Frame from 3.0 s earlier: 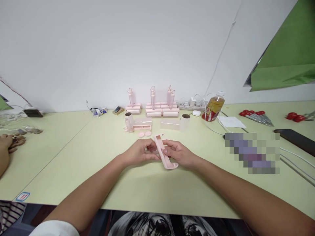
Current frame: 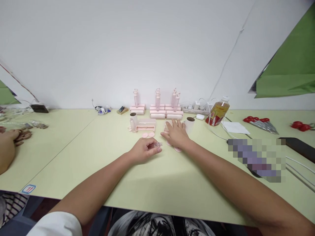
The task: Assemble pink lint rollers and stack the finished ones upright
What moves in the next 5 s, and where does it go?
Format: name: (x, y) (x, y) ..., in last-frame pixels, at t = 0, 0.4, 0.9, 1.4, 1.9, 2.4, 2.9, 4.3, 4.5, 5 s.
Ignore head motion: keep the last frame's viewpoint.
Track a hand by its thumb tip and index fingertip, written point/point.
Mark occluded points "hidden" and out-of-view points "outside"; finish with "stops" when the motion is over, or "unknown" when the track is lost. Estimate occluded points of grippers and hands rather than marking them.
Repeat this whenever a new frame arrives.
pink roller frame: (176, 146) (173, 141) (168, 136) (169, 135) (171, 135) (170, 139) (168, 133) stops
pink round end cap: (179, 148) (179, 148) (179, 148) (179, 148) (179, 148) (179, 148) (179, 148) (179, 148) (179, 148) (177, 142)
clear roller cover: hidden hidden (173, 125) (172, 126) (172, 126) (172, 126) (169, 125) (166, 124) (166, 124) (170, 125)
right hand: (162, 133)/(166, 123) (162, 137)/(165, 126) (168, 140)/(168, 131) (176, 141)/(173, 136) (180, 137)/(179, 140) (176, 138)/(177, 140) (175, 132)/(173, 132) (170, 133)/(163, 122) (169, 132)/(163, 122) (175, 159)/(171, 150)

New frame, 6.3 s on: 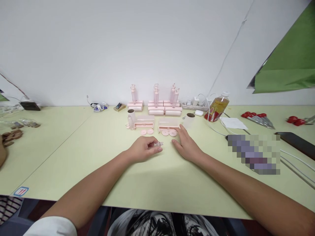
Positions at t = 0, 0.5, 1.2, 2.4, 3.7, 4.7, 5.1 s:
clear roller handle: (158, 144) (167, 147) (176, 155) (190, 121) stops
small pink handle cap with loop: hidden hidden (155, 150) (159, 141) (183, 129) stops
left hand: (162, 149)/(157, 149) (165, 151)/(160, 147) (163, 150)/(153, 153) (163, 146)/(163, 140) (166, 155)/(168, 153) (164, 153)/(165, 153) (164, 153)/(165, 154)
right hand: (173, 140)/(173, 129) (170, 147)/(169, 148) (178, 161)/(170, 157) (183, 132)/(182, 132) (185, 130)/(184, 130) (188, 119)/(191, 111) (185, 113)/(188, 103)

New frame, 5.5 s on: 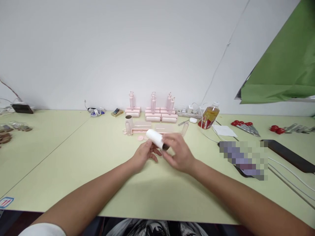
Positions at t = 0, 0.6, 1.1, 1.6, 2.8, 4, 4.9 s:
white lint paper roll: (157, 139) (155, 145) (156, 149) (156, 150) (156, 150) (155, 146) (150, 141)
pink round end cap: (169, 140) (169, 140) (168, 139) hidden (165, 147) (162, 141) (141, 137)
pink round end cap: (162, 138) (162, 138) (162, 138) (162, 138) (162, 138) (162, 138) (164, 145)
left hand: (153, 141)/(161, 145) (159, 152)/(158, 142) (158, 156)/(159, 146) (158, 156)/(159, 147) (159, 158)/(161, 148) (159, 153)/(159, 144) (152, 142)/(144, 133)
right hand: (164, 148)/(162, 140) (179, 136)/(178, 133) (171, 143)/(165, 139) (169, 147)/(166, 146) (165, 151)/(165, 148) (200, 138)/(206, 139) (166, 149)/(164, 145)

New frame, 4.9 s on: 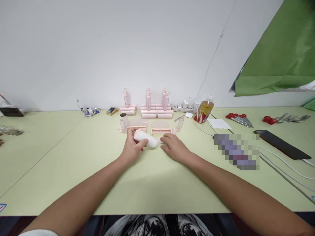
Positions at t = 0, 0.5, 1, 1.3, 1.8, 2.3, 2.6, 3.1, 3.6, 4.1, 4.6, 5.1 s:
white lint paper roll: (146, 138) (145, 136) (150, 139) (151, 140) (148, 138) (145, 136) (145, 137) (144, 139) (150, 149) (153, 157) (154, 156) (152, 153)
pink roller frame: (161, 131) (161, 131) (161, 131) (161, 131) (161, 131) (161, 131) (163, 131) (162, 151) (176, 155) (170, 158) (167, 159) (163, 157)
pink round end cap: (136, 135) (134, 136) (139, 138) (139, 141) hidden hidden hidden hidden hidden hidden hidden hidden
pink round end cap: (160, 141) (164, 136) (163, 138) (164, 138) (161, 135) (156, 133) (156, 134) (154, 140) (156, 157) (156, 171) (155, 172) (149, 167)
left hand: (148, 139)/(140, 130) (145, 133)/(140, 134) (150, 138)/(145, 137) (151, 139)/(147, 138) (147, 134)/(145, 135) (145, 133)/(142, 134) (145, 133)/(142, 135) (142, 135)/(138, 133) (145, 137)/(150, 137) (152, 144)/(150, 145) (154, 143)/(153, 144) (155, 145)/(157, 141)
right hand: (162, 145)/(161, 141) (163, 139)/(164, 139) (163, 141)/(163, 135) (164, 140)/(164, 133) (166, 141)/(170, 127) (173, 139)/(170, 133) (170, 140)/(168, 136) (170, 143)/(165, 140) (167, 138)/(166, 144) (161, 142)/(163, 148) stops

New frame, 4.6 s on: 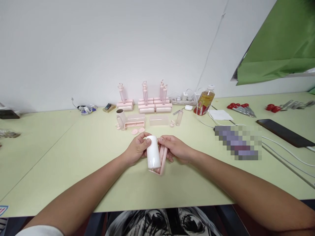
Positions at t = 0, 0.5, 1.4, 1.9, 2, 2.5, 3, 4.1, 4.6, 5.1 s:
white lint paper roll: (153, 152) (151, 150) (151, 152) (151, 151) (151, 151) (151, 152) (147, 150) (146, 146) (141, 139) (141, 139)
pink roller frame: (163, 158) (159, 156) (154, 160) (156, 158) (157, 158) (158, 158) (152, 156) (151, 150) (149, 139) (148, 142)
pink round end cap: (154, 168) (148, 164) hidden hidden hidden hidden hidden hidden hidden hidden
small pink handle cap with loop: (172, 123) (172, 123) (172, 123) (172, 123) (172, 123) (172, 123) (172, 123) (172, 123) (174, 128) (170, 133)
left hand: (152, 139)/(152, 140) (154, 142)/(156, 136) (154, 155)/(162, 139) (154, 153)/(162, 138) (154, 153)/(162, 138) (154, 154)/(164, 140) (149, 153)/(156, 136) (148, 144)/(150, 130) (141, 132)/(144, 125) (148, 140)/(147, 130)
right hand: (156, 139)/(161, 146) (157, 137)/(161, 144) (158, 142)/(154, 151) (157, 142)/(152, 149) (157, 142)/(152, 149) (156, 143)/(153, 151) (157, 150)/(158, 144) (165, 134)/(162, 130) (170, 129)/(171, 130) (171, 134)/(169, 135)

